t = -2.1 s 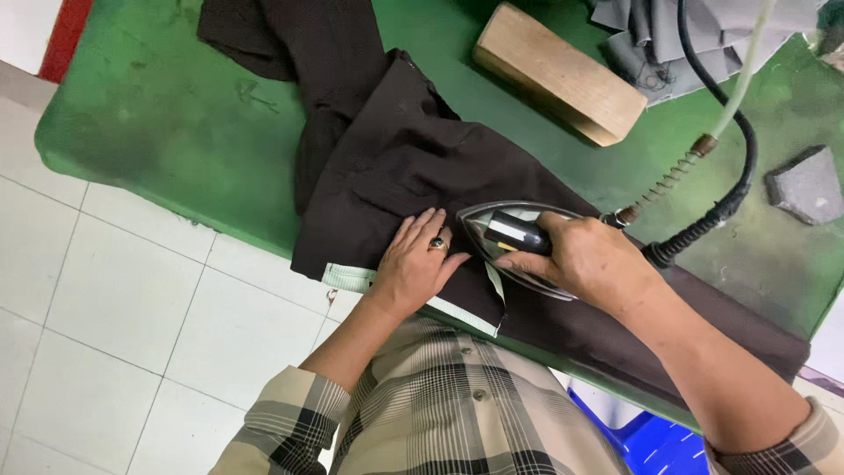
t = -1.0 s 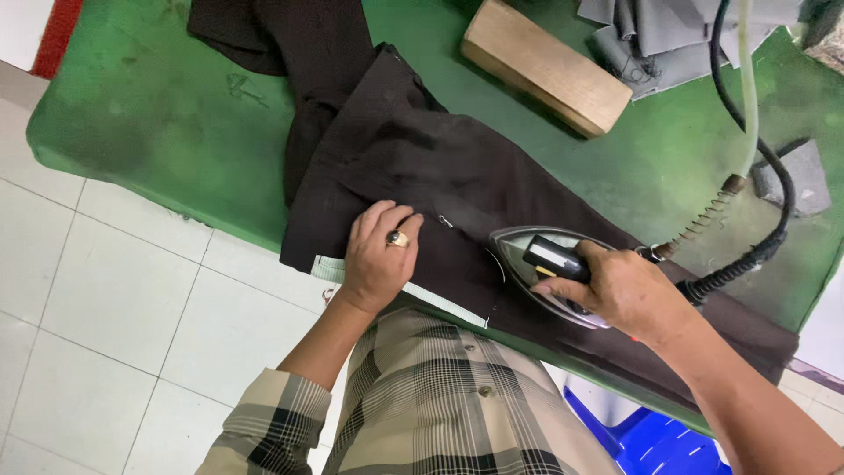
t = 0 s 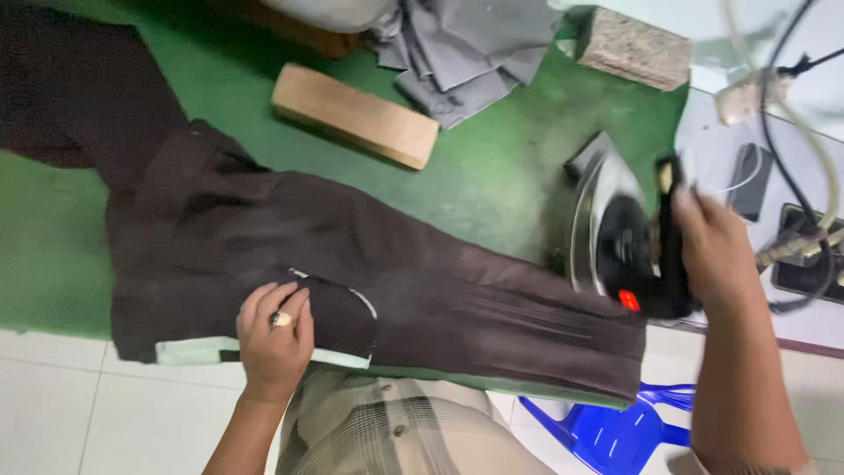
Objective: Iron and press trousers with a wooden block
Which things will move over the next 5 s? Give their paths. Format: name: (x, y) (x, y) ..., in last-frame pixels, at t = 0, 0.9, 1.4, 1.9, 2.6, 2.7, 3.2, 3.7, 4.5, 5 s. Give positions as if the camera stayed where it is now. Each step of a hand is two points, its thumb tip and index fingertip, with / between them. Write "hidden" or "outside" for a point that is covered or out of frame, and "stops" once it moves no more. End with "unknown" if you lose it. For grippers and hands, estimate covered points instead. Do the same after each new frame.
steam iron with black handle: (626, 237) (624, 123) stops
wooden pressing block: (355, 116) (347, 105) (394, 268) (520, 319) (549, 198) stops
dark brown trousers: (297, 237) (297, 237) (297, 237) (297, 237) (322, 238) (317, 242) (241, 273) (225, 67) (171, 209) (182, 210)
left hand: (303, 305)/(305, 297) (293, 300)/(293, 293) (195, 296)/(193, 288) (165, 241)/(118, 217) (331, 201)/(323, 191) (314, 220)/(304, 207) (89, 247)/(84, 252) outside outside (315, 318)/(316, 268)
right hand: (678, 196)/(667, 230) (391, 158)/(394, 99) (392, 295)/(382, 265) (510, 345)/(508, 316) (603, 300)/(598, 279) (625, 316)/(626, 299) (662, 332)/(656, 326) (639, 307)/(644, 277) (540, 341)/(546, 322) (532, 281)/(532, 302)

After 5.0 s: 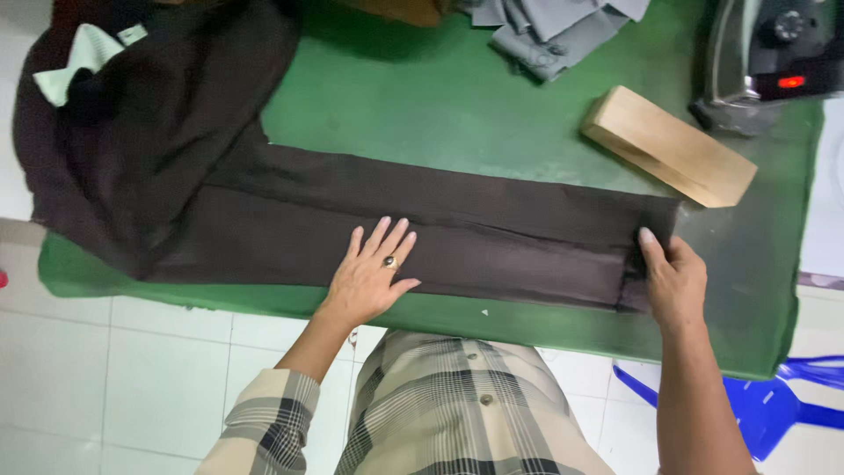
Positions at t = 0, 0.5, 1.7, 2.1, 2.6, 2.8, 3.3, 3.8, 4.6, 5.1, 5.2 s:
dark brown trousers: (290, 198) (286, 201) (288, 198) (278, 188) (277, 189) (275, 193) (278, 193) (277, 202) stops
left hand: (418, 288)/(416, 240) (432, 308)/(413, 241) (395, 269)/(411, 261) (394, 226)/(404, 219) (408, 233)/(408, 220) (398, 242)/(407, 221) (406, 271)/(408, 260) (416, 285)/(416, 269) (436, 320)/(424, 301) (450, 293)/(456, 252) (447, 304)/(457, 256)
right hand: (645, 240)/(645, 264) (668, 189)/(666, 198) (641, 253)/(645, 266) (623, 233)/(641, 219) (423, 262)/(429, 254) (424, 255)/(433, 251) (447, 272)/(449, 256) (450, 283)/(443, 266) (473, 312)/(478, 275) (461, 313)/(468, 261) (466, 319)/(474, 263)

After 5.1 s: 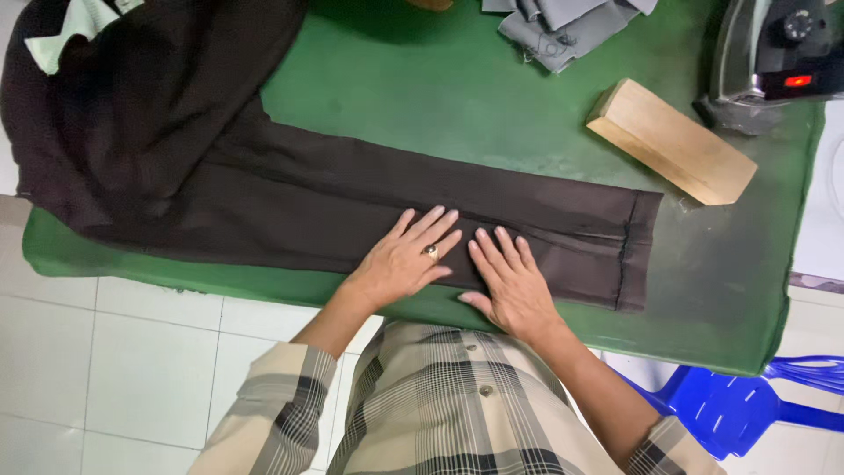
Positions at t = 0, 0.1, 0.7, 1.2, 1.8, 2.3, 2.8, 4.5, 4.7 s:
left hand: (452, 282)/(460, 241) (449, 293)/(460, 245) (329, 252)/(324, 227) (278, 231)/(260, 194) (503, 233)/(505, 224) (508, 274)/(506, 246) (494, 281)/(493, 241) (532, 291)/(540, 239) (534, 293)/(541, 240)
right hand: (462, 303)/(471, 250) (466, 309)/(477, 252) (542, 306)/(563, 270) (575, 276)/(623, 237) (551, 247)/(555, 241) (553, 266)/(555, 255) (501, 264)/(507, 237) (773, 131)/(824, 99) outside

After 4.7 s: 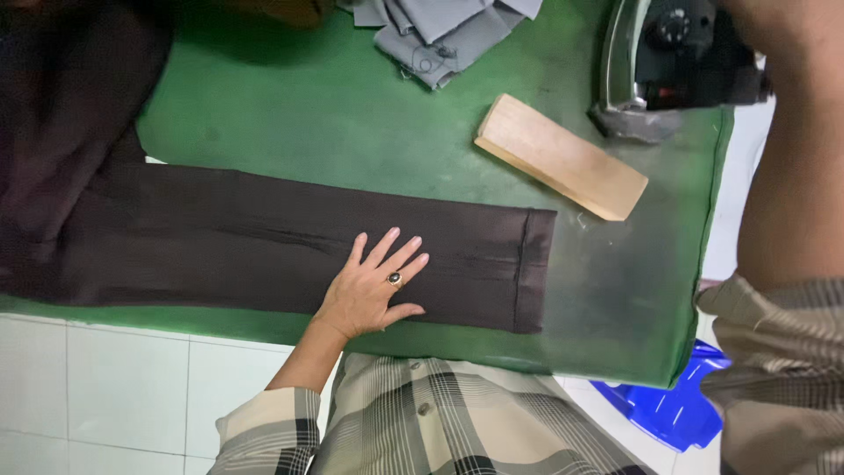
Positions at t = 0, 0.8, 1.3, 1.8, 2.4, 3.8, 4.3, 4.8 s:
steam iron with black handle: (673, 50) (593, 284) (487, 275) (414, 267) (394, 258) (602, 308) (551, 286) (450, 259)
left hand: (425, 316)/(428, 263) (420, 319)/(422, 261) (399, 313)/(396, 255) (323, 299)/(299, 247) (286, 278)/(255, 236) (493, 279)/(499, 249) (444, 276)/(443, 225) (357, 264)/(346, 229)
right hand: outside (582, 285)/(608, 273) (456, 306)/(499, 294) (366, 294)/(411, 274) (341, 305)/(377, 267) (580, 320)/(615, 318) (524, 310)/(579, 314) (405, 299)/(444, 274)

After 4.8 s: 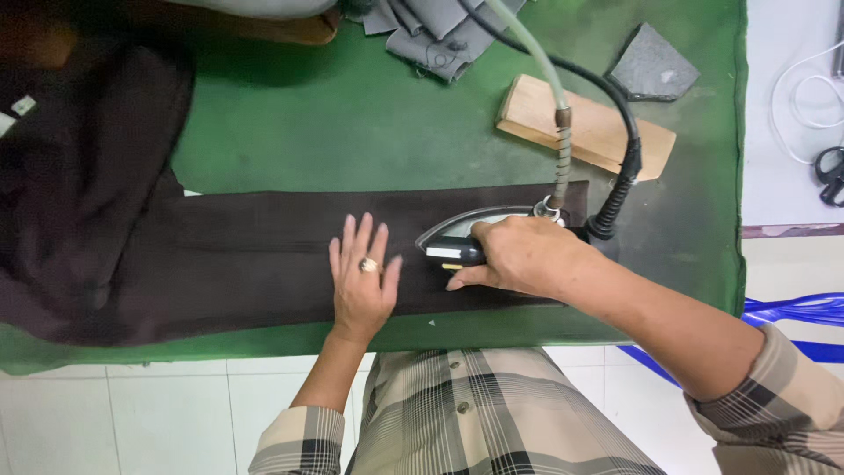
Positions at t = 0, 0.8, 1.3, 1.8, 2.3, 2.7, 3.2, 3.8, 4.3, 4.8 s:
steam iron with black handle: (488, 247) (623, 263) (636, 256) (727, 64) outside (672, 10) stops
wooden pressing block: (585, 128) (534, 154) (479, 239) (547, 233) (548, 236) (543, 207) (434, 93) stops
dark brown trousers: (204, 251) (204, 251) (204, 251) (204, 251) (204, 251) (204, 251) (186, 252) (195, 252) (332, 248) (328, 243)
left hand: (401, 263)/(386, 230) (529, 196)/(555, 151) (478, 275)/(502, 237) (556, 277)/(580, 223) (564, 271)/(583, 211) (544, 239)/(566, 185) (334, 146)/(313, 100) (264, 310)/(260, 272) (423, 318)/(414, 273) (399, 316)/(375, 271)
right hand: (460, 288)/(491, 260) (627, 271)/(656, 265) (648, 252)/(677, 254) outside/(796, 20) outside (763, 47)/(751, 65) (585, 213)/(600, 221) (593, 209)/(609, 227) (743, 191)/(753, 214) (452, 325)/(445, 280)

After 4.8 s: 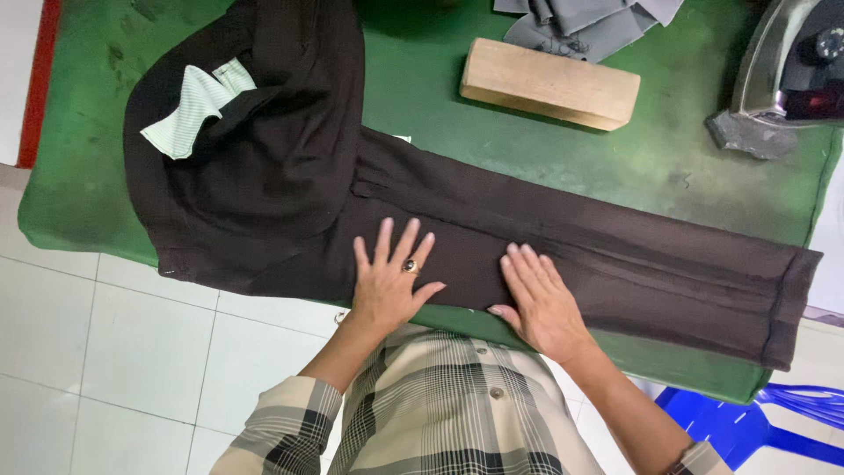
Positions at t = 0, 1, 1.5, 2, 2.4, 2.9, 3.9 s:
left hand: (444, 291)/(433, 241) (547, 300)/(554, 269) (571, 304)/(574, 276) (543, 292)/(542, 275) (422, 217)/(428, 201) (424, 241)/(430, 218) (472, 245)/(460, 226)
right hand: (493, 314)/(501, 268) (562, 307)/(593, 279) (613, 310)/(637, 288) (595, 279)/(607, 261) (531, 248)/(536, 240) (521, 259)/(521, 243) (546, 203)/(539, 189)

